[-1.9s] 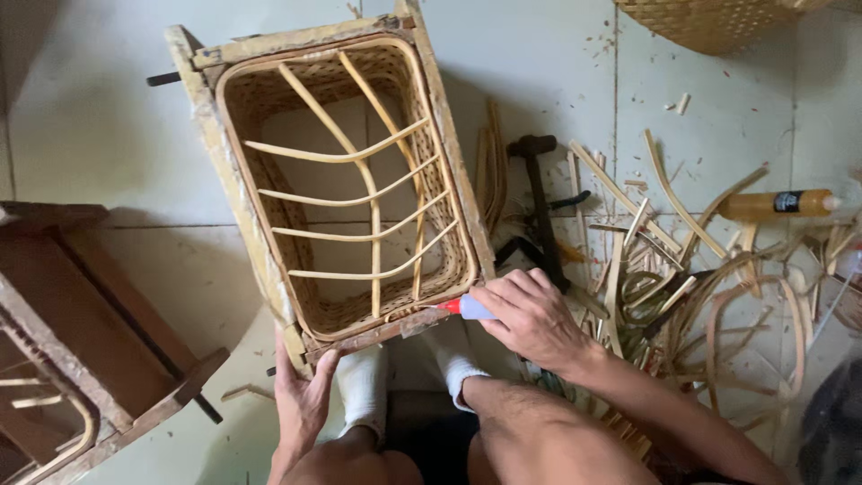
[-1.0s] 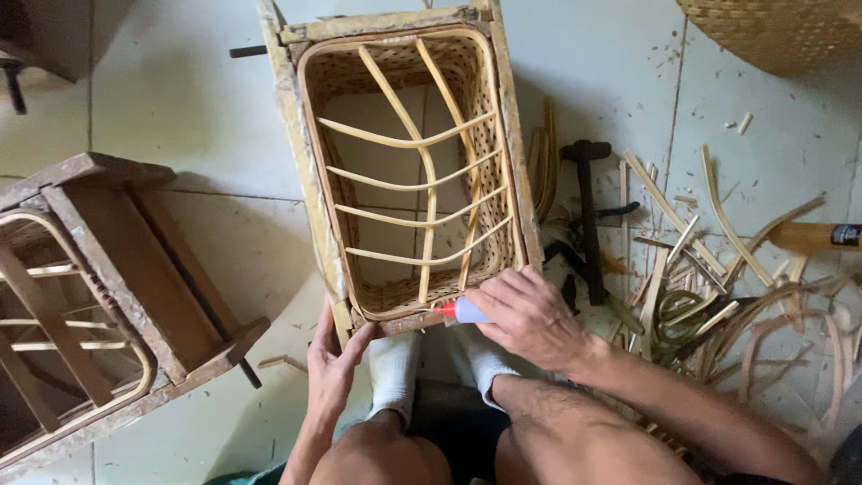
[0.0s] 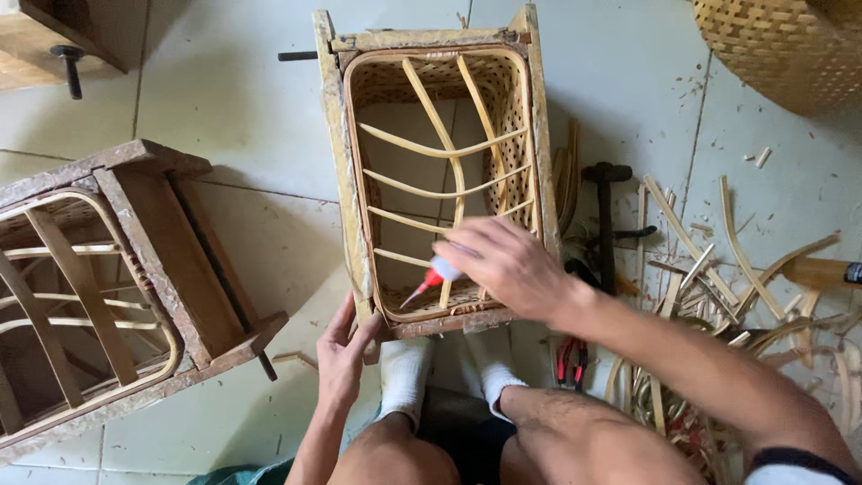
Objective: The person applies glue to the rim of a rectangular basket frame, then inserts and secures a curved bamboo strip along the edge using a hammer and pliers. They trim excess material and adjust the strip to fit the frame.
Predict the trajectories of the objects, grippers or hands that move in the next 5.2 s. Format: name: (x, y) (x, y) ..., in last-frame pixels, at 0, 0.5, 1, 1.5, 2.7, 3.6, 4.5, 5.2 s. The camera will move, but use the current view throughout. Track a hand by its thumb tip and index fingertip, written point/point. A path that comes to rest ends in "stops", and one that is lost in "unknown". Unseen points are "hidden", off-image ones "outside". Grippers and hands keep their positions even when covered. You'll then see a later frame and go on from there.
wooden mold holding a woven basket with thin ribs: (442, 178) (428, 171) (430, 163) (428, 167) (422, 175) (428, 172) (428, 183) (423, 181)
small glue bottle with red cap: (442, 271) (370, 227) (369, 203) (360, 183) (430, 40) (360, 81) (431, 63) (432, 55)
left hand: (375, 319)/(353, 287) (368, 292)/(352, 268) (366, 289)/(352, 265) (365, 289)/(352, 264) (342, 273)/(337, 258) (331, 184)/(337, 173) (327, 190)/(336, 178) (324, 186)/(333, 173)
right hand: (461, 265)/(445, 247) (379, 224)/(362, 211) (370, 190)/(360, 183) (365, 172)/(352, 165) (437, 57)/(434, 20) (365, 67)/(354, 56) (444, 78)/(442, 45) (447, 55)/(443, 36)

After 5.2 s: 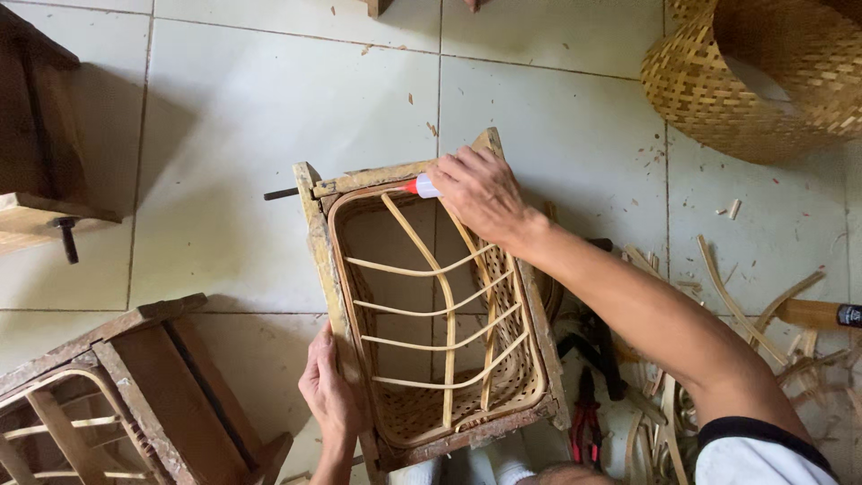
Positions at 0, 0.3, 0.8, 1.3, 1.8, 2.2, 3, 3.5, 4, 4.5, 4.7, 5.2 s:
wooden mold holding a woven basket with thin ribs: (431, 313) (428, 308) (413, 299) (417, 296) (411, 297) (411, 293) (418, 290) (422, 287) (426, 287) (423, 299) (423, 299) (446, 200)
small glue bottle with red cap: (424, 186) (455, 181) (536, 275) (532, 271) (546, 355) (553, 380) (552, 419) (523, 427) (494, 433) (595, 350) (609, 251) (561, 96)
left hand: (323, 342)/(331, 319) (323, 344)/(329, 321) (307, 338)/(316, 317) (310, 337)/(319, 314) (308, 337)/(318, 315) (313, 333)/(322, 310) (396, 460)/(360, 417) (400, 459)/(364, 415) (405, 457)/(369, 416) (302, 419)/(315, 396) (275, 332)/(297, 317) (326, 113)/(338, 139)
right hand: (439, 183)/(434, 167) (463, 182)/(461, 166) (523, 282)/(519, 282) (522, 278)/(518, 279) (538, 356)/(537, 362) (542, 380)/(543, 389) (553, 427)/(550, 394) (535, 433)/(526, 402) (508, 437)/(495, 408) (577, 356)/(575, 332) (585, 258)/(589, 244) (536, 110)/(557, 88)

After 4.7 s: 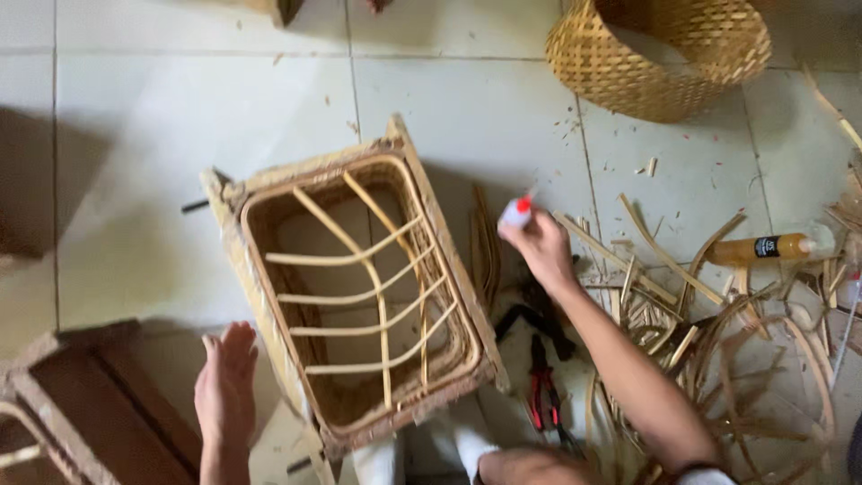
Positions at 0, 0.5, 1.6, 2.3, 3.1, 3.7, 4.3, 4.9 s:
wooden mold holding a woven basket with thin ribs: (357, 290) (373, 194) (341, 192) (329, 248) (329, 256) (341, 278) (339, 274) (336, 273)
small glue bottle with red cap: (516, 214) (469, 112) (484, 143) stops
knife with dark blade and long wooden handle: (560, 335) (560, 335) (560, 335) (560, 335) (560, 335) (576, 354) (538, 380) (532, 369)
dark hammer: (534, 264) (534, 264) (534, 264) (534, 264) (530, 251) (558, 257) stops
left hand: (208, 342)/(236, 327) (243, 124)/(264, 150) (216, 290)/(243, 289) (338, 395)/(311, 376) (380, 384)/(359, 360) (415, 407)/(397, 360) (436, 390)/(449, 347) (441, 391)/(456, 346)
right hand: (507, 229)/(510, 215) (454, 100)/(471, 78) (428, 232)/(438, 187) (538, 302)/(542, 300) (574, 307)/(580, 303) (559, 353)/(562, 324) (529, 394)/(502, 365) (508, 368)/(500, 356)

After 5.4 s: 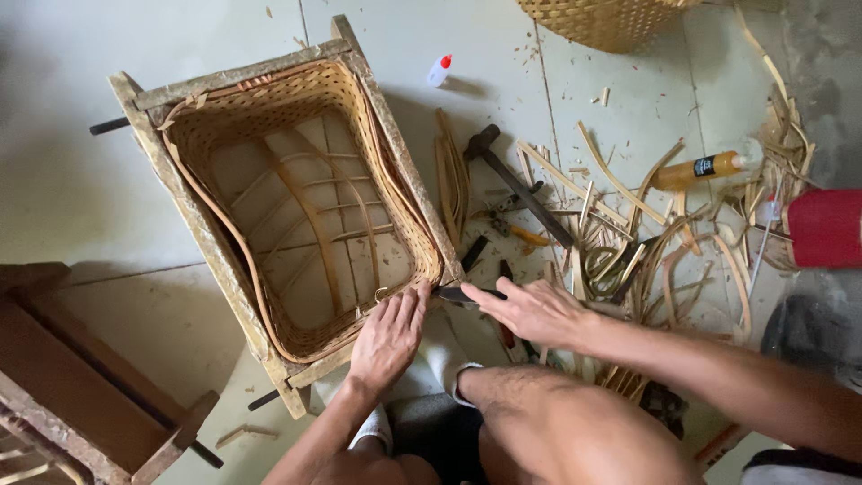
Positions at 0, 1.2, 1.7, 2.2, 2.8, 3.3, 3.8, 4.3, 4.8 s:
wooden mold holding a woven basket with thin ribs: (296, 212) (301, 211) (297, 214) (313, 205) (309, 203) (312, 207) (309, 205) (327, 208) (321, 214)
knife with dark blade and long wooden handle: (505, 299) (508, 292) (509, 309) (464, 297) (427, 358) (427, 368) (390, 234) (411, 74) (321, 43)
left hand: (410, 323)/(421, 278) (412, 324)/(423, 278) (370, 352)/(372, 304) (261, 394)/(234, 365) (307, 342)/(262, 314) (311, 341)/(262, 315) (323, 332)/(253, 318) (268, 222)/(213, 222) (262, 221)/(168, 216)
right hand: (491, 308)/(464, 283) (492, 292)/(483, 280) (502, 311)/(471, 285) (457, 322)/(420, 288) (371, 377)/(356, 348) (382, 392)/(361, 350) (344, 274)/(305, 266) (342, 95)/(325, 82) (261, 70)/(274, 74)

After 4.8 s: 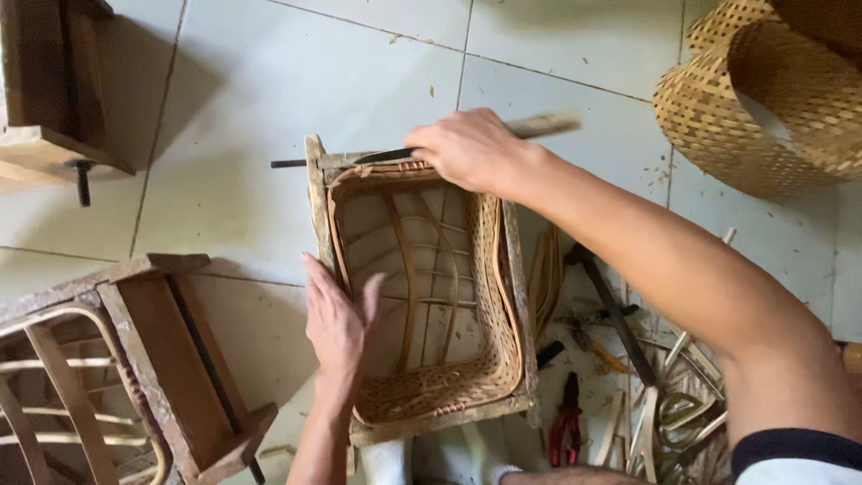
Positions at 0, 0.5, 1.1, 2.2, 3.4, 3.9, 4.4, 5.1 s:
wooden mold holding a woven basket with thin ribs: (424, 294) (424, 295) (425, 293) (426, 292) (404, 295) stops
knife with dark blade and long wooden handle: (471, 140) (468, 158) (451, 127) (414, 153) (593, 198) (567, 140) (578, 165) (557, 287)
left hand: (369, 276)/(299, 254) (360, 292)/(301, 259) (359, 292)/(307, 259) (367, 291)/(312, 259) (341, 291)/(300, 262) (446, 187)/(407, 162) (411, 145)/(424, 126) (529, 285)/(472, 244)
right hand: (418, 157)/(425, 160) (411, 166)/(417, 175) (423, 139)/(427, 156) (387, 204)/(391, 200) (536, 190)/(533, 183) (511, 149)/(518, 161) (546, 173)/(550, 185) (523, 245)/(530, 261)

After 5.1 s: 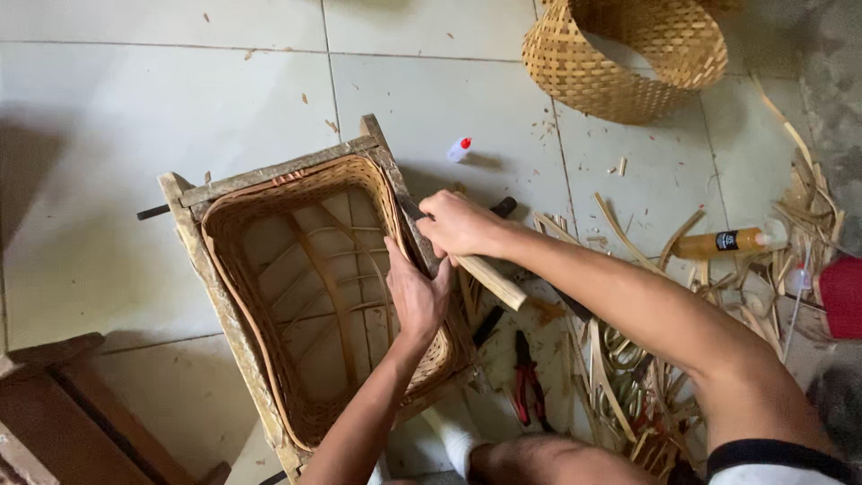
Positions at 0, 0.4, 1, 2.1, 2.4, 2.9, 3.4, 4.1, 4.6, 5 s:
wooden mold holding a woven basket with thin ribs: (323, 303) (311, 299) (308, 298) (312, 298) (305, 299) (308, 295) (323, 293) (329, 297) (338, 295) (347, 289)
knife with dark blade and long wooden handle: (461, 253) (520, 296) (551, 353) (551, 353) (551, 353) (551, 353) (551, 353) hidden hidden hidden
left hand: (446, 260)/(383, 236) (429, 243)/(373, 225) (412, 212)/(397, 199) (412, 223)/(374, 200) (413, 224)/(371, 204) (411, 225)/(367, 193) (421, 217)/(362, 195) (264, 319)/(230, 327) (266, 323)/(233, 320) (272, 301)/(248, 307)
right hand: (427, 224)/(438, 237) (474, 250)/(473, 253) (453, 319)/(461, 277) (437, 315)/(435, 299) (437, 320)/(430, 307) (395, 271)/(412, 229) (443, 244)/(417, 232) (384, 234)/(401, 223) (393, 246)/(407, 231) (388, 220)/(399, 200)

